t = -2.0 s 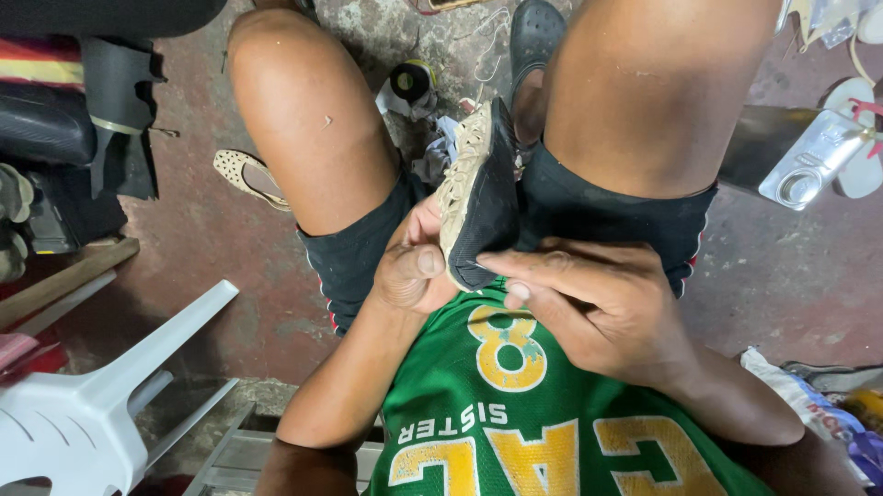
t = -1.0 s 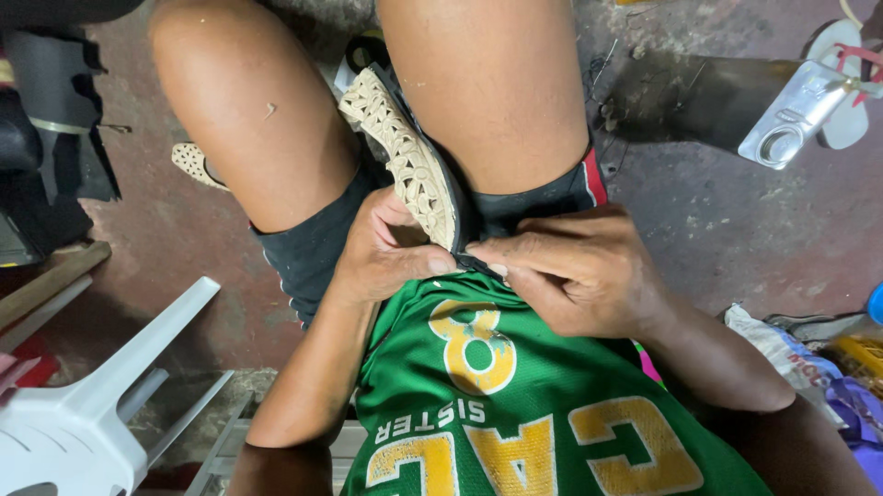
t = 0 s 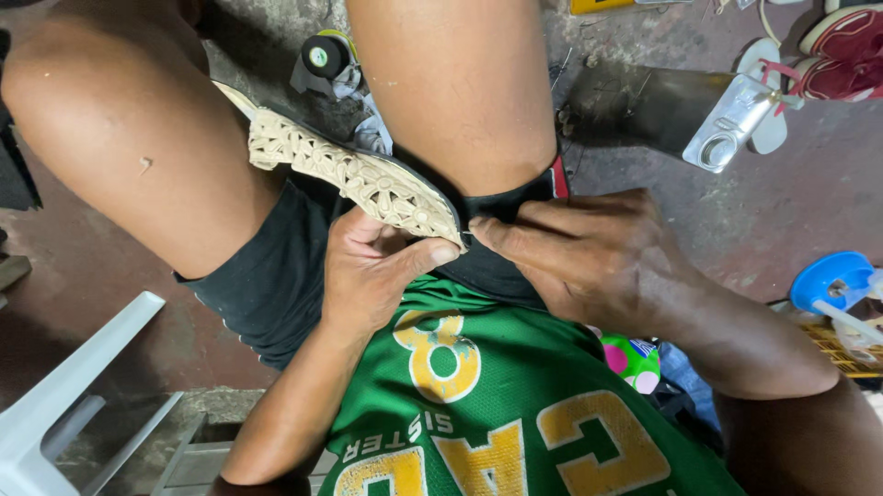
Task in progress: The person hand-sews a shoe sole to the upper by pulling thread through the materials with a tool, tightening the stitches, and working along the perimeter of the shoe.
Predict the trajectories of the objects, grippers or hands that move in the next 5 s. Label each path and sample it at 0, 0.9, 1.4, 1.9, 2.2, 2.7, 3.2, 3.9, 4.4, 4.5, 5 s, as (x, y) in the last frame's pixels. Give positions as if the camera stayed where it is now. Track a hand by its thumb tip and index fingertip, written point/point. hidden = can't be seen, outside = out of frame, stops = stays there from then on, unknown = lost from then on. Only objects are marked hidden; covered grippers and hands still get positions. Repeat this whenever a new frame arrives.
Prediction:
cream cut-out flat shoe with black sole: (353, 171) (363, 163) (365, 164) (427, 157) (421, 172) (444, 192) (428, 184) (399, 168) (411, 173) (413, 180) (413, 181)
stitching awl: (483, 237) hidden hidden (614, 198) (612, 200) (609, 230) (576, 226) (534, 219) (533, 233) (537, 238) hidden
black sewing thread: hidden (527, 164) hidden hidden hidden hidden hidden hidden hidden hidden (512, 246)
left hand: (449, 248)/(438, 214) (470, 241)/(448, 213) (449, 249)/(437, 214) (175, 250)/(157, 243) (456, 222)/(451, 194) (456, 236)/(464, 235) (460, 213)/(445, 241) (444, 208)/(431, 235) (435, 217)/(426, 241) (435, 225)/(424, 244) (402, 207)/(398, 198)
right hand: (508, 245)/(483, 220) (527, 250)/(493, 227) (534, 220)/(523, 216) (602, 207)/(601, 191) (604, 212)/(596, 202) (598, 233)/(588, 220) (603, 236)/(580, 220) (558, 233)/(535, 208) (541, 239)/(543, 224) (527, 244)/(551, 238) (530, 249)/(588, 244)

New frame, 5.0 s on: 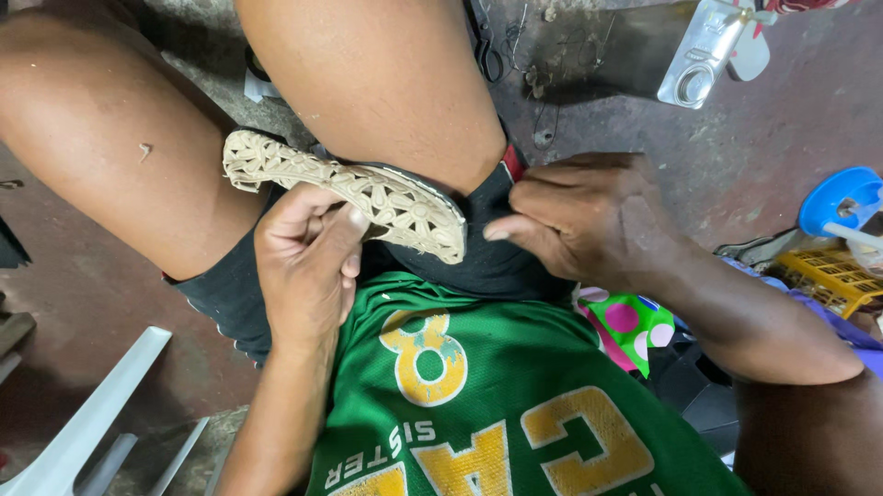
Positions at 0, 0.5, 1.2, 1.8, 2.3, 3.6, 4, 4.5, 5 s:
cream cut-out flat shoe with black sole: (348, 190) (330, 221) stops
stitching awl: hidden hidden hidden hidden (474, 285) (568, 267) (523, 271) (533, 275) (542, 280)
black sewing thread: (476, 236) (482, 257) (477, 278) (475, 277) (416, 320) (489, 306) (490, 312) (489, 322) (486, 295)
left hand: (358, 214)/(351, 206) (473, 304)/(431, 265) (466, 294)/(449, 271) (468, 293)/(458, 270) (409, 285)/(409, 281) (485, 339)/(466, 253) (507, 334)/(479, 234) (521, 344)/(469, 228) (453, 332)/(424, 305)
right hand: (492, 236)/(554, 220) (508, 253)/(566, 250) (482, 276)/(529, 257) (483, 275)/(539, 258) (423, 330)/(437, 257) (506, 290)/(511, 287) (496, 267)/(507, 257) (690, 209)/(692, 180) (538, 261)/(511, 228)

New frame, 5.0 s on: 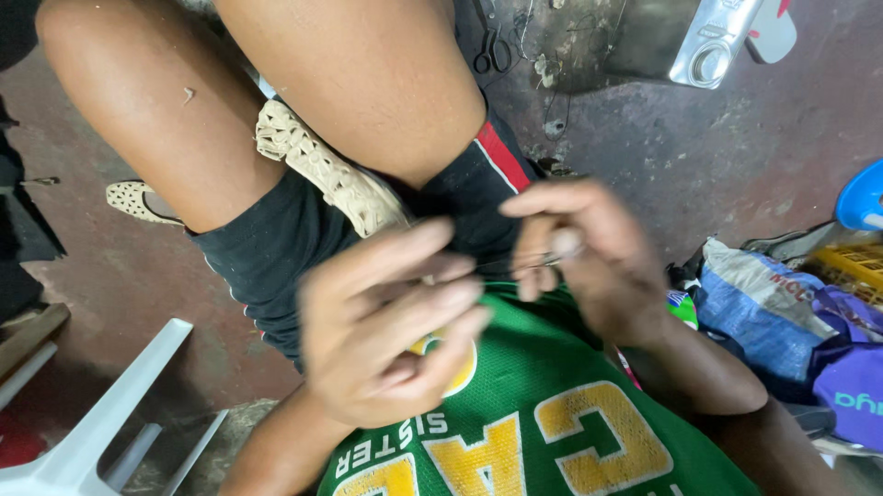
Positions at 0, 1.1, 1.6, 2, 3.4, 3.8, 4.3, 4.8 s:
cream cut-out flat shoe with black sole: (342, 180) (378, 201) (386, 193) (375, 200) (365, 200) (369, 198) (362, 206) (363, 212)
stitching awl: (552, 255) (541, 216) (546, 233) (541, 228) (506, 257) (537, 248) hidden hidden
black sewing thread: (494, 265) (548, 188) (401, 249) (206, 235) (443, 318) (428, 310) (423, 276) (422, 292)
left hand: (459, 299)/(429, 264) (382, 251)/(388, 251) (353, 255)/(298, 294) (174, 274)/(169, 288) (401, 237)/(387, 247) (361, 249)/(370, 259) (409, 271)/(405, 245) (407, 269)/(381, 265)
right hand: (548, 235)/(522, 204) (506, 245)/(527, 199) (492, 249)/(490, 204) (498, 249)/(502, 190) (447, 307)/(460, 203) (480, 296)/(499, 236) (555, 259)/(551, 287) (520, 253)/(531, 279)

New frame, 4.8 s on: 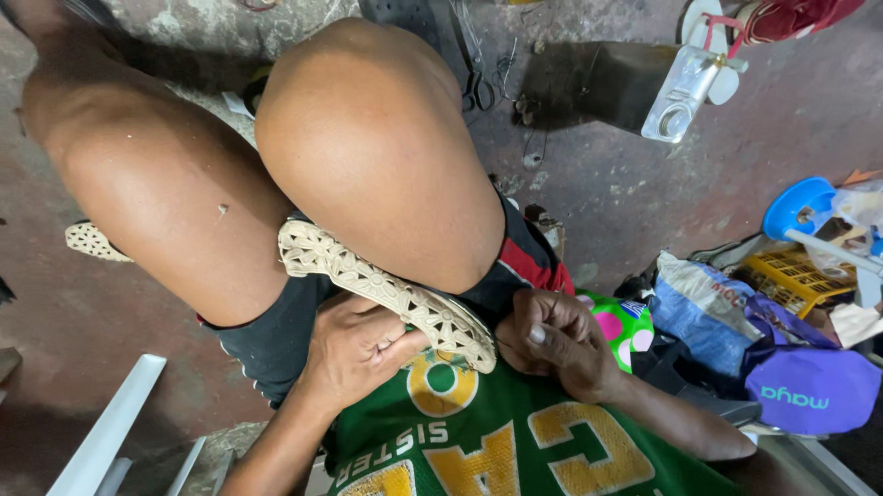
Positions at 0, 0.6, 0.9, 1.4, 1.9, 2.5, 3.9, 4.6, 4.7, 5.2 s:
cream cut-out flat shoe with black sole: (389, 292) (411, 294) (406, 295) (391, 298) (357, 267) (343, 254) (381, 262) (396, 239) (401, 231) (370, 241)
stitching awl: hidden (581, 320) (560, 340) (481, 382) (479, 346) (466, 327) (563, 274) (576, 229) (583, 224) (570, 256)
black sewing thread: (476, 400) (492, 444) (492, 463) (492, 463) (492, 463) hidden hidden hidden hidden hidden
left hand: (423, 330)/(398, 328) (433, 378)/(445, 318) (387, 367)/(417, 274) (406, 371)/(425, 285) (435, 348)/(426, 303) (433, 336)/(419, 302) (354, 285)/(358, 280) (438, 293)/(423, 276) (418, 300)/(413, 290) (416, 262)/(415, 264)
right hand: (537, 325)/(544, 342) (593, 281)/(546, 279) (569, 344)/(540, 326) (490, 383)/(463, 366) (499, 340)/(466, 329) (479, 314)/(459, 310) (525, 282)/(517, 272) (556, 244)/(549, 241) (561, 239)/(554, 234) (553, 263)/(527, 250)

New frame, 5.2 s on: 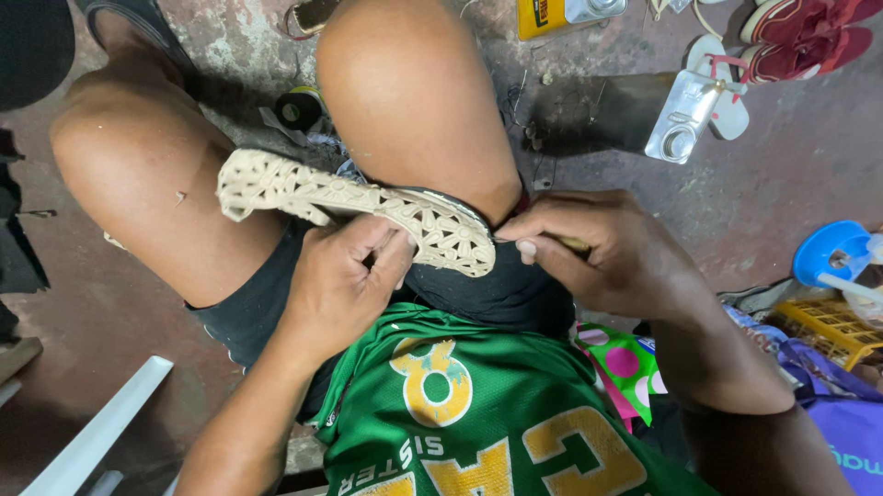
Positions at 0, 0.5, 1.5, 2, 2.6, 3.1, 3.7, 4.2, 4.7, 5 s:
cream cut-out flat shoe with black sole: (359, 207) (347, 209) (354, 208) (326, 222) stops
stitching awl: (549, 241) (486, 248) hidden hidden hidden hidden (486, 296) (494, 274) (475, 305) (481, 297)
black sewing thread: hidden hidden hidden (490, 274) (474, 311) (449, 309) (428, 289) (432, 303) (421, 309) (390, 322)
left hand: (403, 239)/(403, 244) (408, 251)/(411, 262) (394, 251)/(400, 257) (412, 319)/(344, 263) (462, 320)/(448, 299) (432, 311)/(422, 298) (421, 298)/(417, 293) (420, 287)/(412, 289) (406, 303)/(392, 283) (347, 304)/(357, 259)
right hand: (533, 248)/(508, 234) (509, 258)/(481, 237) (480, 263)/(532, 252) (517, 259)/(578, 258) (483, 313)/(535, 287) (461, 298)/(519, 278) (437, 315)/(442, 281) (452, 285)/(459, 278) (429, 316)/(434, 291) (443, 301)/(444, 297)

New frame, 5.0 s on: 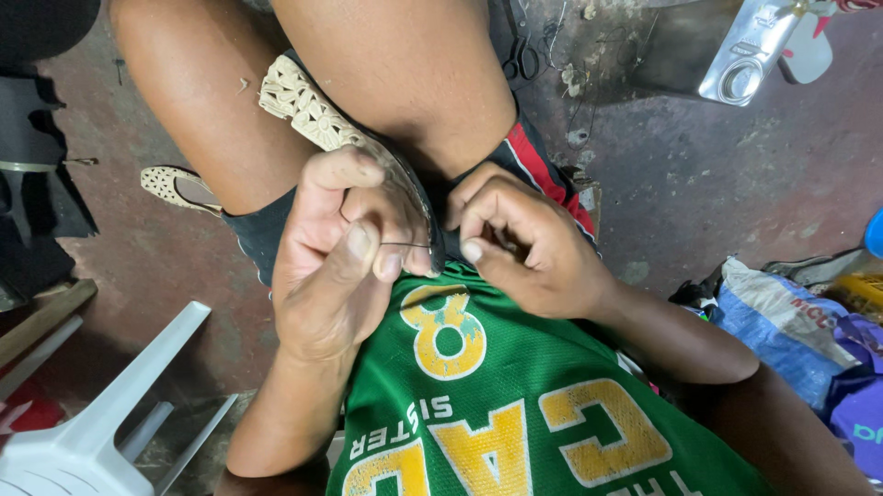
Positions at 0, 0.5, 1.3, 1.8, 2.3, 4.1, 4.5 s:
cream cut-out flat shoe with black sole: (356, 149) (356, 149) (356, 149) (356, 149) (356, 149) (425, 179) (367, 171)
stitching awl: (508, 242) (515, 249) (550, 255) (539, 259) hidden hidden (523, 210)
black sewing thread: (406, 245) (362, 223) (460, 271) (471, 282) (488, 301) hidden (378, 226)
left hand: (360, 234)/(374, 186) (335, 243)/(302, 189) (475, 310)/(486, 212) (487, 307)/(477, 181) (482, 297)/(457, 170) (349, 234)/(375, 229) (346, 236)/(291, 273)
right hand: (466, 246)/(468, 241) (464, 284)/(455, 259) (487, 284)/(485, 258) (479, 261)/(484, 253) (748, 114)/(754, 98) (511, 198)/(505, 134) (472, 241)/(462, 177)

